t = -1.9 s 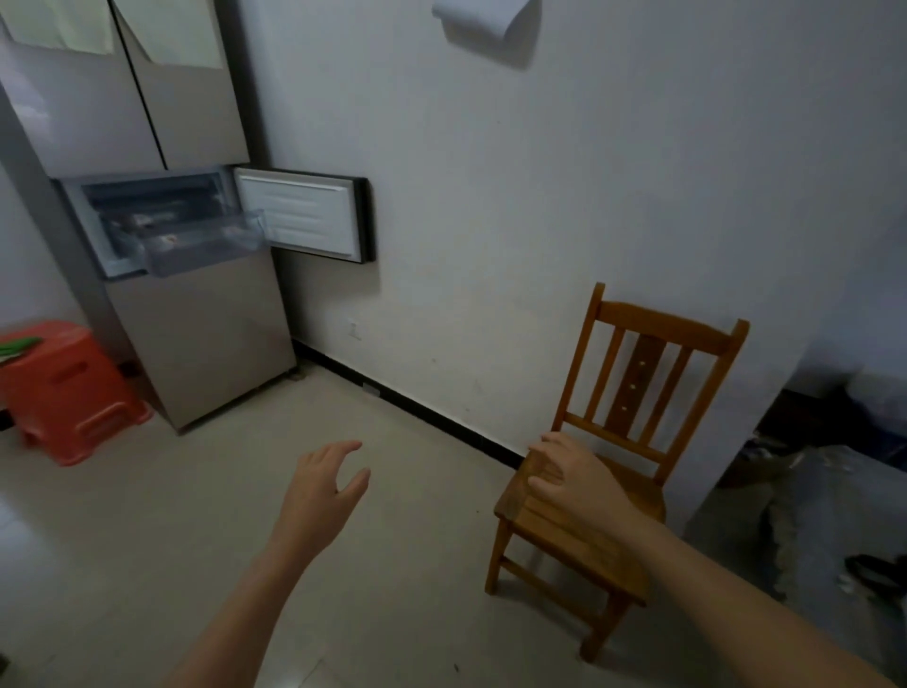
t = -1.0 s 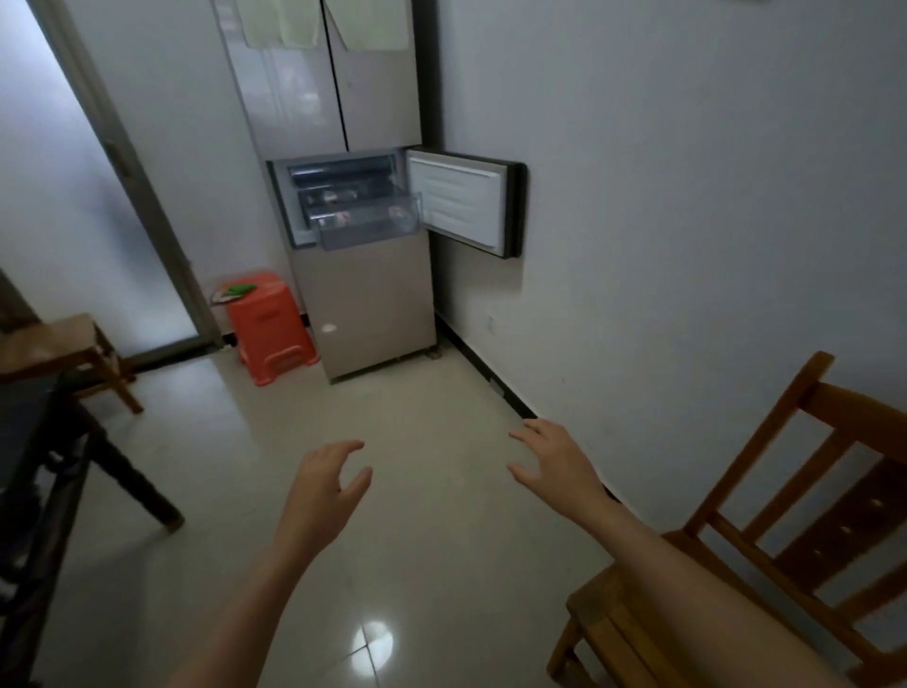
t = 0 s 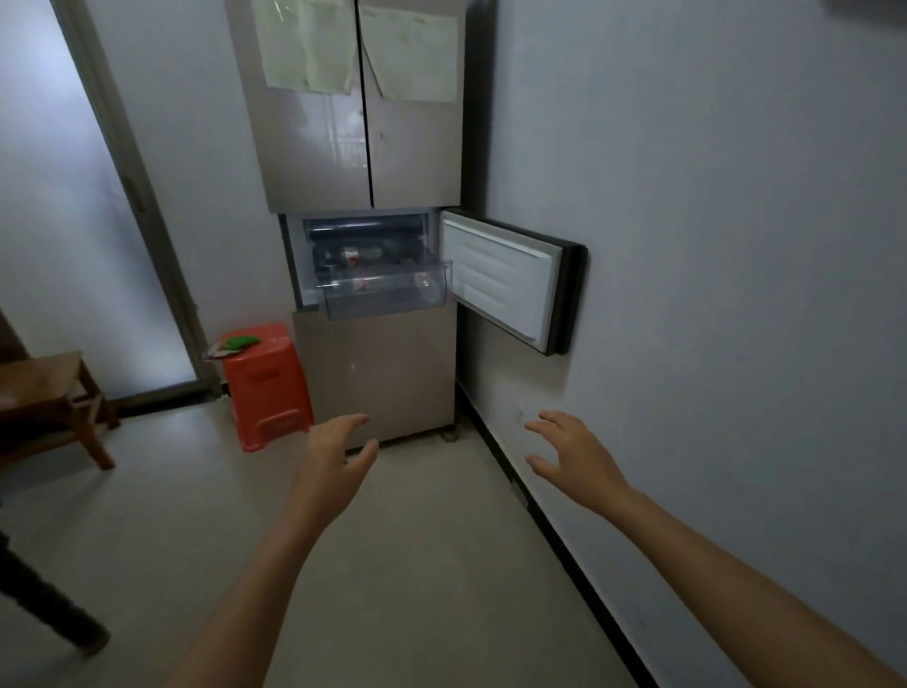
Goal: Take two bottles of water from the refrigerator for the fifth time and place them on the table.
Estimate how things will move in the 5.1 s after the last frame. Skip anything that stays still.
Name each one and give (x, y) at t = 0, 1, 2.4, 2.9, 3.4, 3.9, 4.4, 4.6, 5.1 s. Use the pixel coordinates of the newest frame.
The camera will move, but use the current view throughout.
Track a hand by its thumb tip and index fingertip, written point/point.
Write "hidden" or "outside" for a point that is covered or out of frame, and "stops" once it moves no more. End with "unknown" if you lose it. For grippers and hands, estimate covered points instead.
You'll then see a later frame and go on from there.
clear water bottle with red label: hidden hidden (420, 262) (420, 262) (423, 277) (413, 262) (402, 244) stops
left hand: (370, 442)/(363, 416) (383, 326)/(376, 316) (356, 267)/(352, 261) (357, 258)/(353, 263) (360, 264)/(355, 268) (352, 287)/(346, 272) (346, 285)/(347, 276) (352, 266)/(350, 262) (364, 250)/(359, 240)
right hand: (525, 453)/(525, 417) (479, 310)/(476, 293) (400, 256)/(398, 248) (409, 264)/(410, 262) (414, 283)/(418, 269) (409, 276)/(412, 254) (401, 262)/(407, 232) stops

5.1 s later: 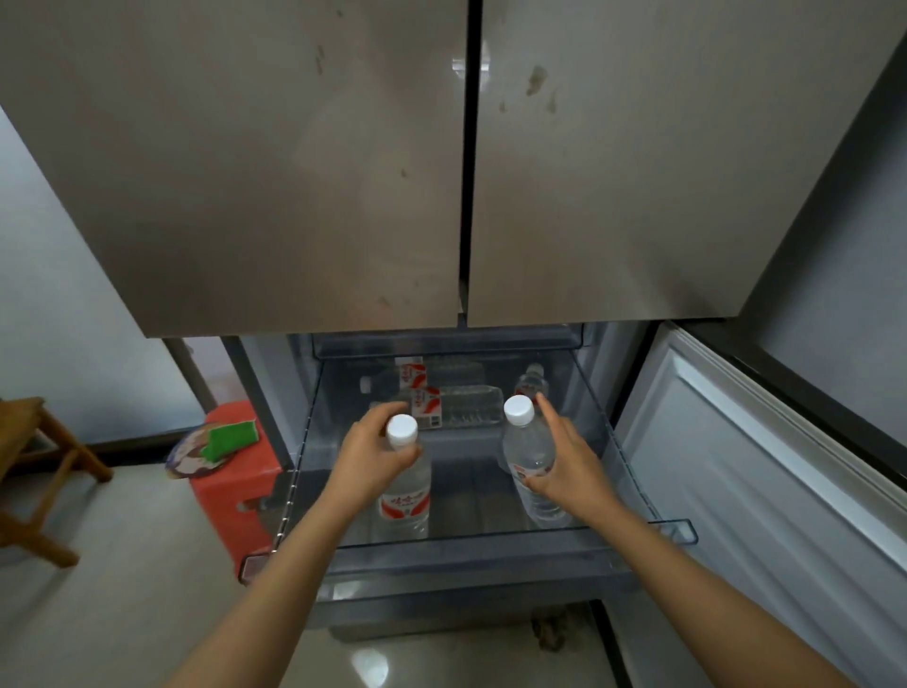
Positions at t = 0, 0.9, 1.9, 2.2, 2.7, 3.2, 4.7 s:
clear water bottle with red label: (404, 482) (370, 459) outside hidden hidden hidden hidden
clear water bottle with red label: (533, 462) (512, 454) outside outside outside hidden hidden
left hand: (418, 446)/(409, 403) (397, 469)/(339, 418) unknown
right hand: (512, 473)/(537, 389) (490, 469)/(500, 392) outside outside outside unknown

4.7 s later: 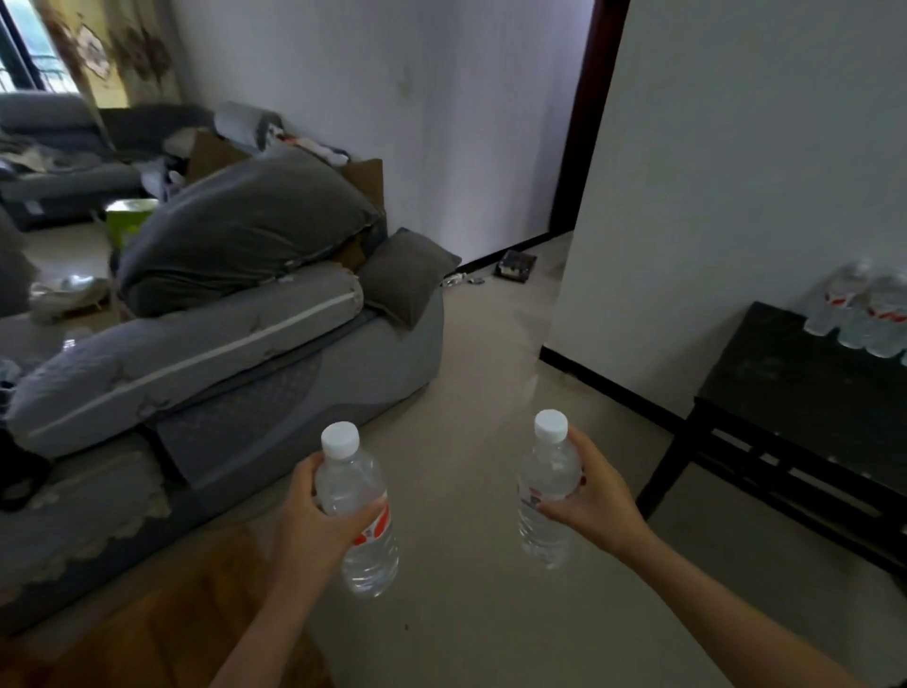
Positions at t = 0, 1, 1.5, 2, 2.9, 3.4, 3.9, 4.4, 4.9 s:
clear water bottle with red label: (356, 511) (459, 296) (462, 244) (521, 251) (681, 254) (778, 269) (832, 296) (842, 295) (842, 296)
clear water bottle with red label: (548, 489) (542, 321) (542, 272) (589, 272) (733, 269) (816, 283) (873, 296) (884, 302) (882, 299)
left hand: (383, 504)/(332, 453) (466, 310)/(445, 284) (468, 257)/(453, 239) (529, 260)/(519, 247) (691, 261)/(687, 247) (787, 278)/(792, 265) (841, 303)/(842, 297) (853, 308)/(843, 293) (857, 310)/(837, 291)
right hand: (525, 498)/(545, 426) (532, 318)/(551, 278) (530, 264)/(550, 241) (581, 276)/(603, 255) (729, 291)/(760, 266) (811, 317)/(858, 314) (860, 318)/outside (869, 308)/outside (863, 307)/outside

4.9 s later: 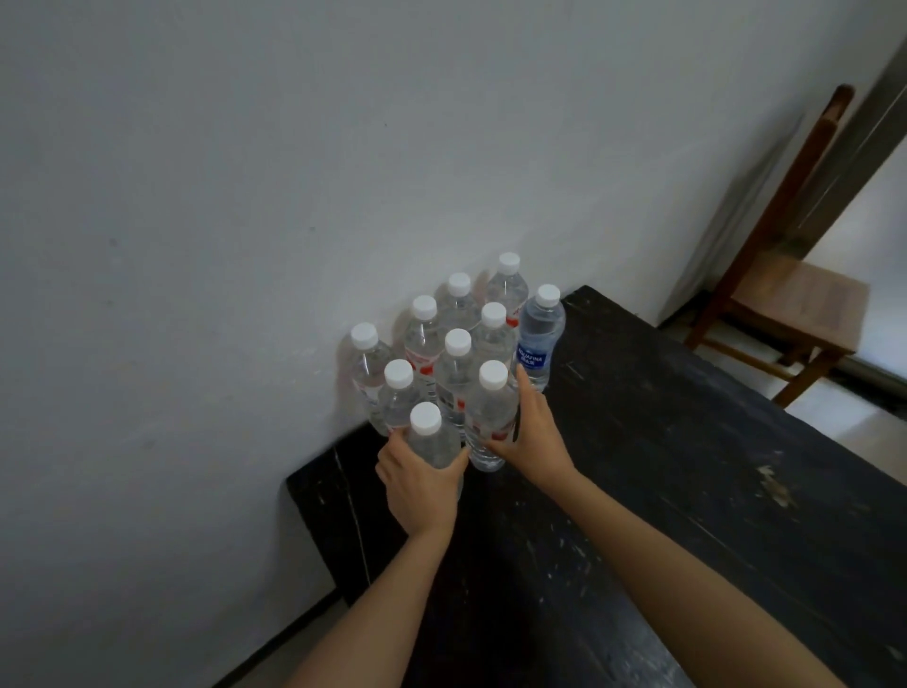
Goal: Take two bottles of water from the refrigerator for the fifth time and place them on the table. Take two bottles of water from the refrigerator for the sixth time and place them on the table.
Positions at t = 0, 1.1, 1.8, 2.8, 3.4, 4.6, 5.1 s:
clear water bottle with red label: (432, 451) (334, 547) hidden hidden hidden hidden hidden
clear water bottle with red label: (490, 416) (382, 524) hidden hidden hidden hidden hidden
left hand: (475, 451)/(400, 426) outside/(290, 596) unknown
right hand: (472, 435)/(508, 357) outside unknown

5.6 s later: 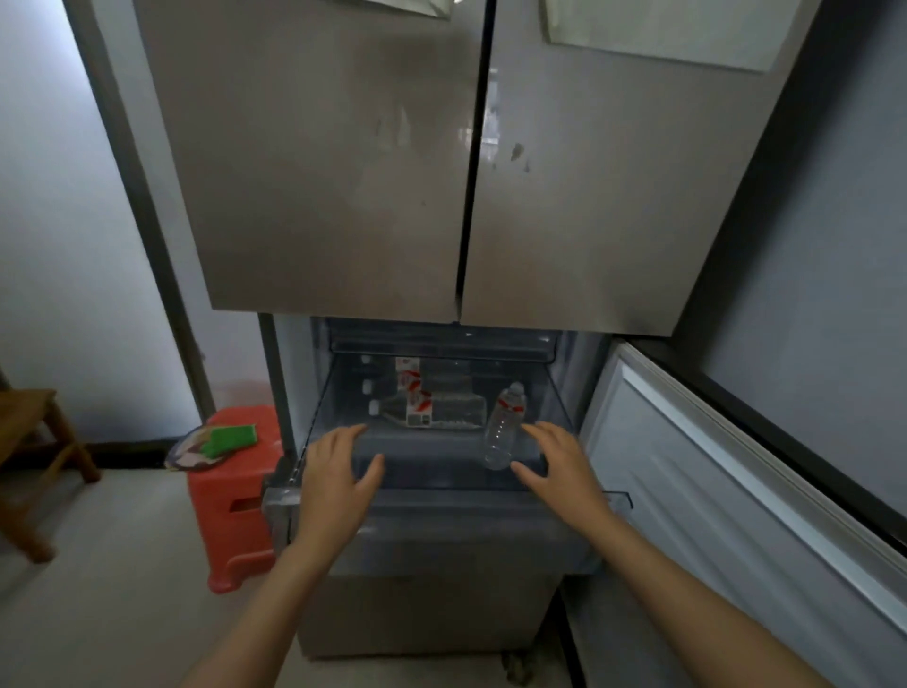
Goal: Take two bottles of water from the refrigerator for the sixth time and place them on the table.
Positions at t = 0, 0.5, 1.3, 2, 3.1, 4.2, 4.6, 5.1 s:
clear water bottle with red label: (428, 410) (428, 410) (428, 419) (390, 424) (403, 429) outside hidden hidden
clear water bottle with red label: (503, 426) (501, 416) (524, 469) (503, 453) (470, 435) (281, 454) outside hidden
left hand: (378, 458)/(364, 426) (409, 417)/(401, 393) (412, 429)/(412, 394) (379, 421)/(393, 388) (422, 430)/(386, 396) outside unknown
right hand: (510, 460)/(521, 420) (487, 428)/(500, 408) (509, 486)/(526, 444) (477, 448)/(491, 385) (452, 442)/(471, 382) (266, 514)/(259, 376) outside unknown

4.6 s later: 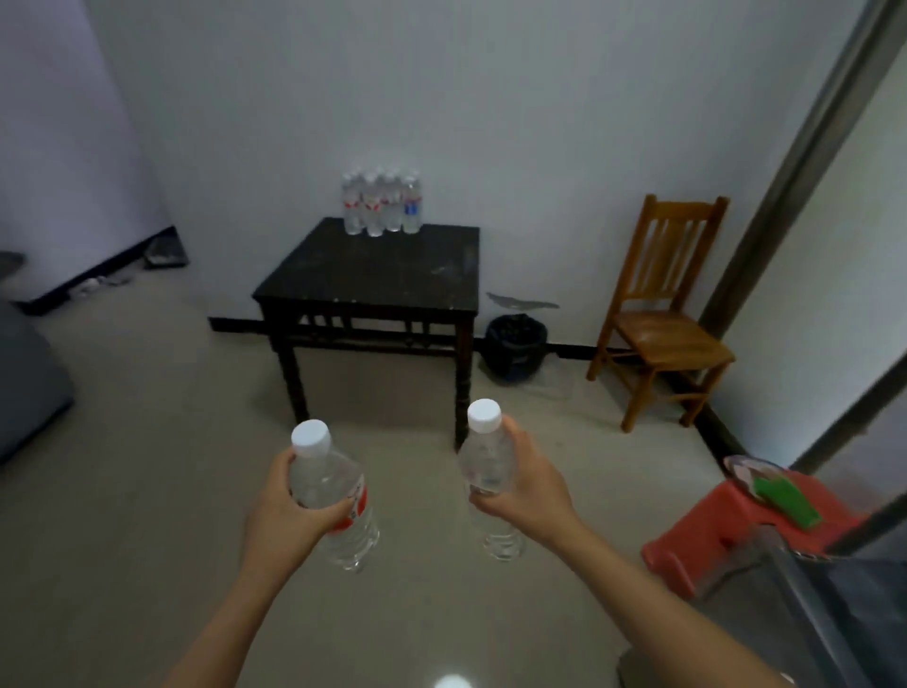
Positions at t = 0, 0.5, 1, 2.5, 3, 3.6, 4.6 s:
clear water bottle with red label: (335, 494) (12, 503) outside outside outside (64, 205) (297, 200)
clear water bottle with red label: (492, 479) (218, 454) (86, 427) outside (61, 253) (112, 213) (314, 218)
left hand: (359, 504)/(319, 450) (37, 504)/outside outside outside outside (71, 210)/(62, 193) (302, 201)/(305, 191)
right hand: (467, 490)/(490, 407) (193, 474)/(211, 392) (62, 448)/(63, 376) outside/(5, 262) (47, 257)/(70, 230) (105, 219)/(123, 196) (309, 218)/(334, 204)

